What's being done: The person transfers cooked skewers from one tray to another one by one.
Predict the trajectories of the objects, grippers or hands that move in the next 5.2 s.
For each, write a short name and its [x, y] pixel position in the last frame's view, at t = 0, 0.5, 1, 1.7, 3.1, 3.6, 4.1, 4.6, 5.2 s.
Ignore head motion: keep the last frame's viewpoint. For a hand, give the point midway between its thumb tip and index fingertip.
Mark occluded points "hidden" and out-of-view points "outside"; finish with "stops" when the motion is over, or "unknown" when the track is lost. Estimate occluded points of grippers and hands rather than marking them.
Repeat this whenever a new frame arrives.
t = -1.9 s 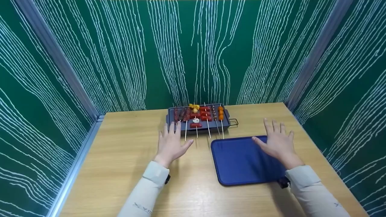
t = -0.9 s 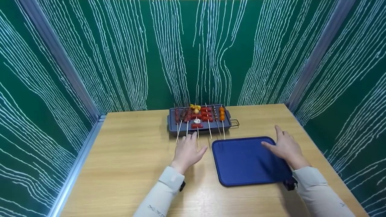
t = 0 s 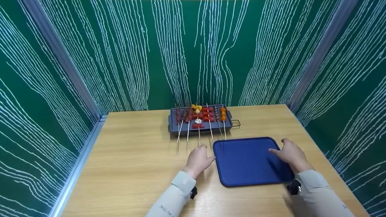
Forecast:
blue plastic tray: [251, 162] [251, 162] [251, 162] [251, 161] [241, 161] [235, 161] [229, 161] [225, 162] [218, 163]
left hand: [218, 151] [223, 155] [227, 160] [225, 161] [214, 158] [208, 158] [202, 158] [198, 158] [190, 160]
right hand: [284, 144] [288, 149] [290, 152] [291, 155] [282, 155] [276, 155] [270, 156] [266, 157] [260, 159]

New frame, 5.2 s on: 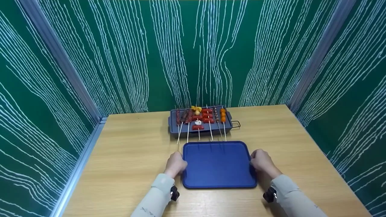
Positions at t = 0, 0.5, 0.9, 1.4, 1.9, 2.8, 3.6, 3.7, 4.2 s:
blue plastic tray: [218, 165] [212, 166] [209, 168] stops
left hand: [190, 162] [184, 163] [180, 164] [180, 166] [179, 162] stops
right hand: [260, 160] [255, 162] [252, 163] [250, 164] [249, 155] [247, 134] [244, 125] [242, 123] [239, 123]

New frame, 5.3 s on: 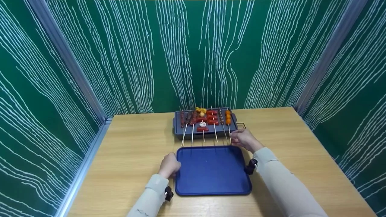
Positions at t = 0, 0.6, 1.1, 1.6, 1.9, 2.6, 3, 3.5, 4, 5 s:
skewer with three orange balls: [229, 122] [229, 122] [229, 121] [228, 121] [228, 121] [228, 122] [229, 121] [231, 119] [232, 118] [236, 116]

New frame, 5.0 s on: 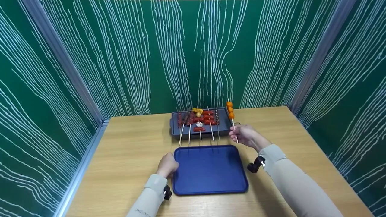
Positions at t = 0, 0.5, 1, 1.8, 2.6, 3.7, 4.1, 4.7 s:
skewer with three orange balls: [232, 116] [232, 118] [233, 121] [232, 127] [231, 138] [235, 154] [235, 158] [235, 160]
right hand: [239, 130] [239, 133] [240, 136] [239, 143] [239, 154] [244, 171] [244, 174] [244, 176]

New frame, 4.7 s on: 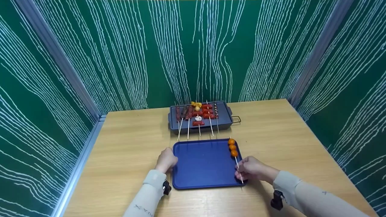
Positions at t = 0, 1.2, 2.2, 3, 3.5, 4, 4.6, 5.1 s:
right hand: [244, 169] [249, 171] [246, 153] [240, 136] [235, 127] [233, 124] [231, 123] [230, 124]

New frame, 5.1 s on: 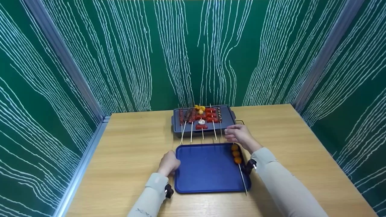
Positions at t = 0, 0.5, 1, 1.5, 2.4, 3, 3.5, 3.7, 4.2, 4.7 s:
thin dark speckled skewer: [220, 119] [220, 119] [220, 119] [220, 118] [220, 118] [221, 119] [222, 118] [223, 118] [225, 115] [226, 113]
right hand: [233, 128] [231, 131] [227, 132] [225, 131] [228, 131] [228, 131] [229, 129] [230, 129] [231, 127] [232, 126]

